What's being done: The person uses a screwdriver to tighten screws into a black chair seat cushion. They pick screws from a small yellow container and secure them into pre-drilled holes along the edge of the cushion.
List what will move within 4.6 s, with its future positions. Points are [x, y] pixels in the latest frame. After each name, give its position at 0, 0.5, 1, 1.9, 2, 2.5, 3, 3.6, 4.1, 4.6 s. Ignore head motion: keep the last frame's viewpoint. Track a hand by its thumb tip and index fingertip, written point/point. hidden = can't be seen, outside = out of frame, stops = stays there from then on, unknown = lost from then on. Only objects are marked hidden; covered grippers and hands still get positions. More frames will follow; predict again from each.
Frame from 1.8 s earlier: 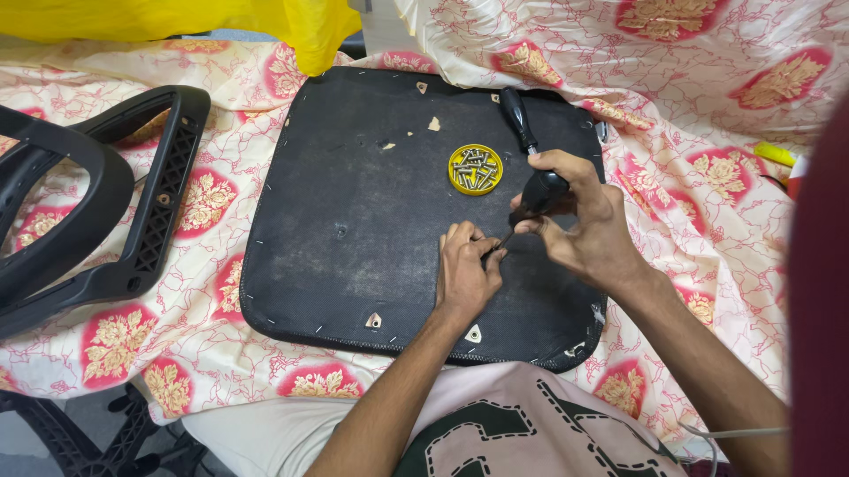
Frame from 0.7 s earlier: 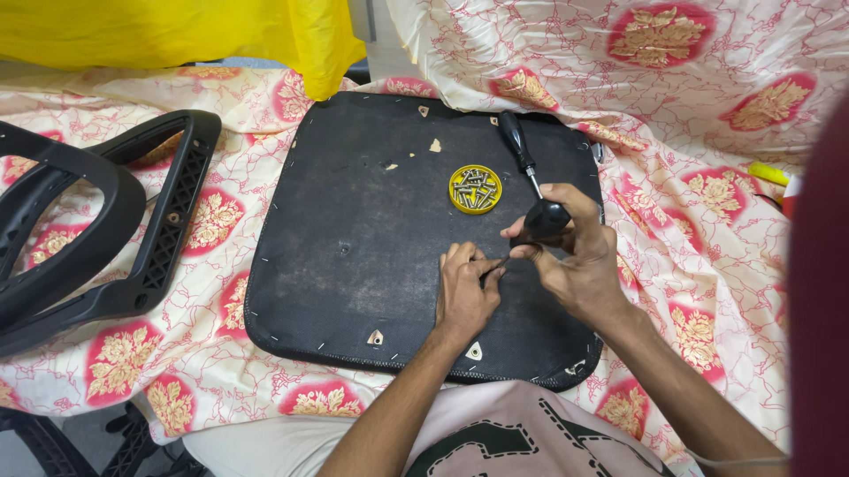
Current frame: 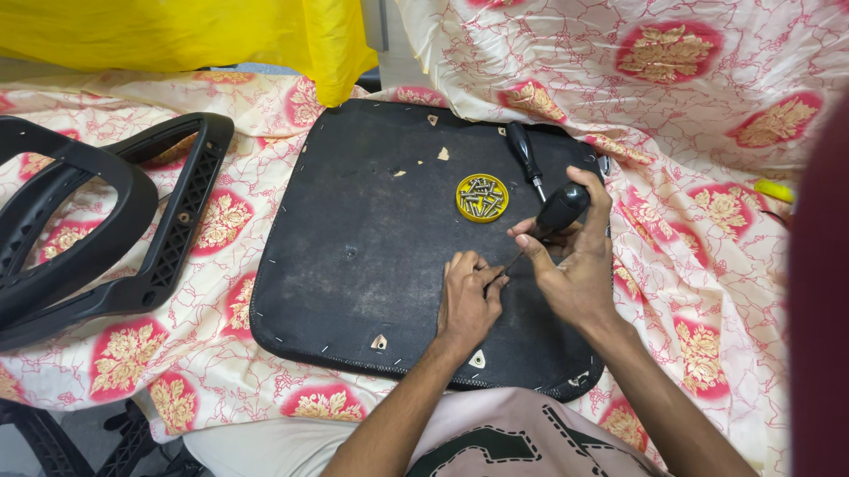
large black-handled screwdriver: [548, 221] [548, 232] [539, 241] [672, 255] [667, 255] [652, 245] [590, 192] [593, 203] [585, 209] [573, 201]
left hand: [504, 281]/[504, 268] [508, 279]/[502, 270] [507, 281]/[505, 270] [494, 410]/[515, 333] [497, 410]/[514, 332] [508, 411]/[502, 328] [510, 409]/[499, 333] [513, 378]/[491, 331] [478, 349]/[475, 334] [480, 350]/[476, 338]
right hand: [520, 237]/[571, 172] [518, 247]/[563, 185] [511, 257]/[550, 199] [651, 246]/[674, 216] [645, 246]/[669, 219] [619, 236]/[641, 213] [557, 192]/[594, 171] [566, 198]/[612, 179] [562, 203]/[608, 199] [548, 199]/[590, 185]

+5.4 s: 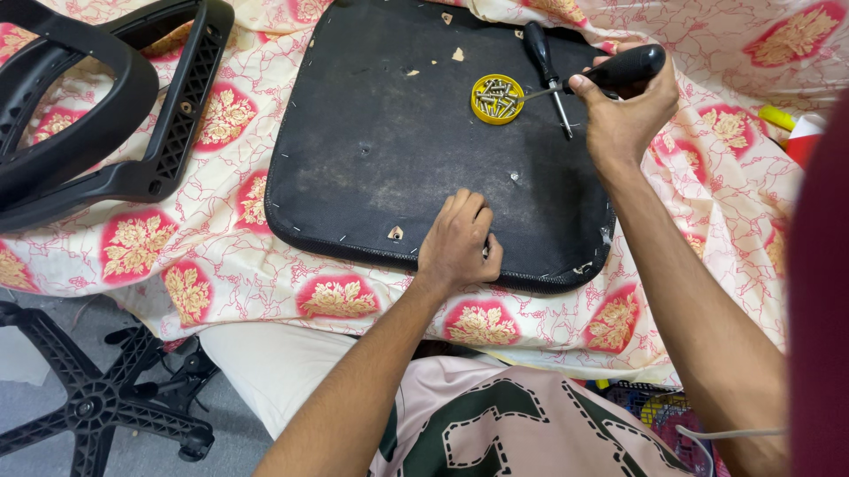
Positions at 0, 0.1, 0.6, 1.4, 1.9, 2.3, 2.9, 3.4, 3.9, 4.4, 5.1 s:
large black-handled screwdriver: [597, 77] [600, 76] [610, 77] [534, 95] [550, 106] [657, 228] [641, 279] [625, 279] [629, 274] [621, 269] [628, 281]
small silver screw: hidden hidden hidden hidden hidden [602, 223] [595, 266] [588, 269] hidden hidden hidden
left hand: [490, 240]/[486, 227] [489, 240]/[485, 227] [490, 239]/[484, 228] [484, 241]/[482, 228] [481, 237]/[483, 233] [490, 234]/[490, 227] [586, 261]/[588, 238] [581, 270]/[587, 261] [587, 274]/[589, 267] stops
right hand: [572, 80]/[613, 55] [577, 77]/[621, 51] [579, 69]/[591, 38] [506, 106]/[532, 96] [523, 95]/[542, 89] [609, 214]/[612, 206] [600, 267]/[607, 258] [594, 268]/[603, 266] [590, 264]/[602, 262] [594, 268]/[605, 264] [586, 266]/[609, 272]

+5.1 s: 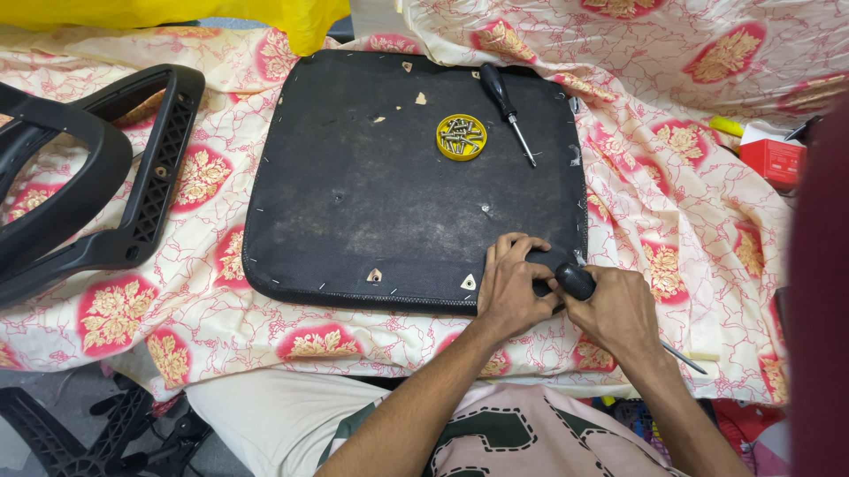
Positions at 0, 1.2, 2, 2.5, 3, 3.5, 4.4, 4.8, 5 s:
large black-handled screwdriver: [597, 297] [594, 291] [595, 296] [589, 297] [588, 296] [601, 305] [668, 251] [678, 240] [664, 244]
left hand: [556, 297]/[554, 287] [560, 300]/[554, 291] [197, 422]/[191, 430] unknown
right hand: [556, 286]/[579, 290] [566, 292]/[574, 290] [553, 302]/[576, 277] [544, 298]/[563, 275] [549, 304]/[575, 279] [560, 308]/[582, 294] [652, 247]/[679, 213] [673, 234]/[727, 183] [657, 240]/[713, 186]

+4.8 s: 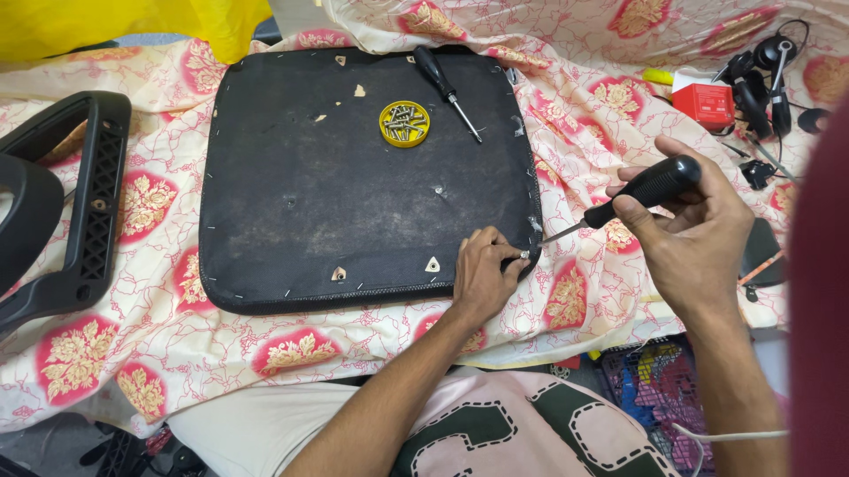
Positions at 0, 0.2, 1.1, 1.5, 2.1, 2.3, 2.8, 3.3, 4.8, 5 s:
large black-handled screwdriver: [624, 203] [610, 209] [608, 219] [588, 239] [622, 242] [615, 248] [606, 242] [605, 234] [569, 204] [565, 199]
right hand: [618, 198]/[659, 142] [603, 206]/[646, 147] [608, 227]/[637, 166] [588, 250]/[601, 203] [621, 241]/[680, 212] [612, 247]/[670, 214] [599, 239]/[657, 208] [601, 225]/[665, 187] [540, 211]/[605, 148] [545, 213]/[601, 148]

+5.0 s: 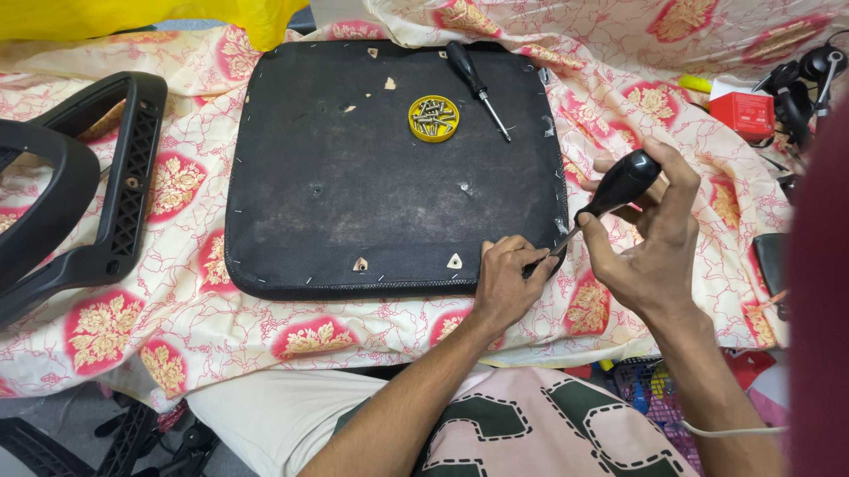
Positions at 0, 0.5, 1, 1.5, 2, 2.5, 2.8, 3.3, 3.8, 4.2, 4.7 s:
large black-handled screwdriver: [605, 200] [610, 202] [610, 201] [611, 202] [609, 196] [618, 206] [620, 209] [623, 209] [627, 205] [619, 210] [620, 209]
right hand: [581, 213]/[650, 149] [576, 213]/[652, 157] [576, 213]/[652, 151] [582, 223]/[649, 156] [590, 222]/[647, 148] [587, 229]/[652, 167] [583, 226]/[663, 165] [580, 222]/[657, 166] [581, 220]/[667, 154] [589, 221]/[653, 160] [586, 222]/[658, 156]

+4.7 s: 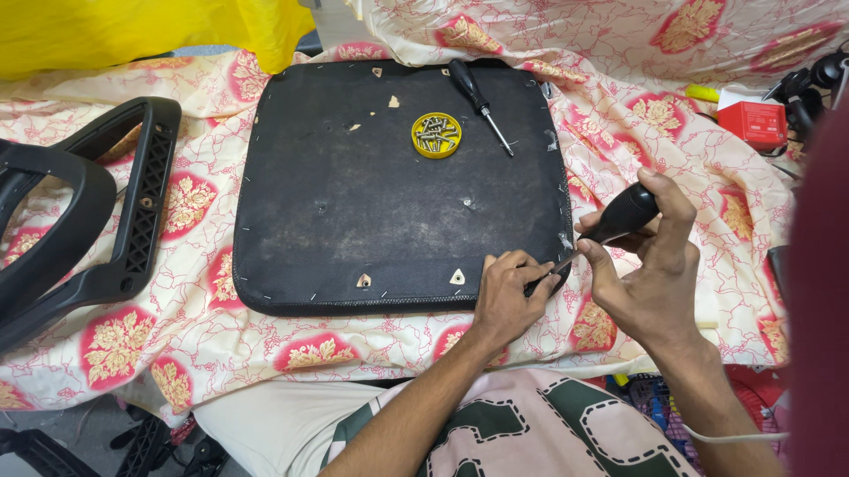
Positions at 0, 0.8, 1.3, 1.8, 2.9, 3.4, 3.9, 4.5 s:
right hand: [577, 238]/[643, 174] [585, 238]/[661, 178] [575, 241]/[639, 181] [571, 239]/[635, 177] [570, 239]/[643, 184] [563, 236]/[624, 174] [569, 232]/[645, 169] [563, 240]/[631, 181]

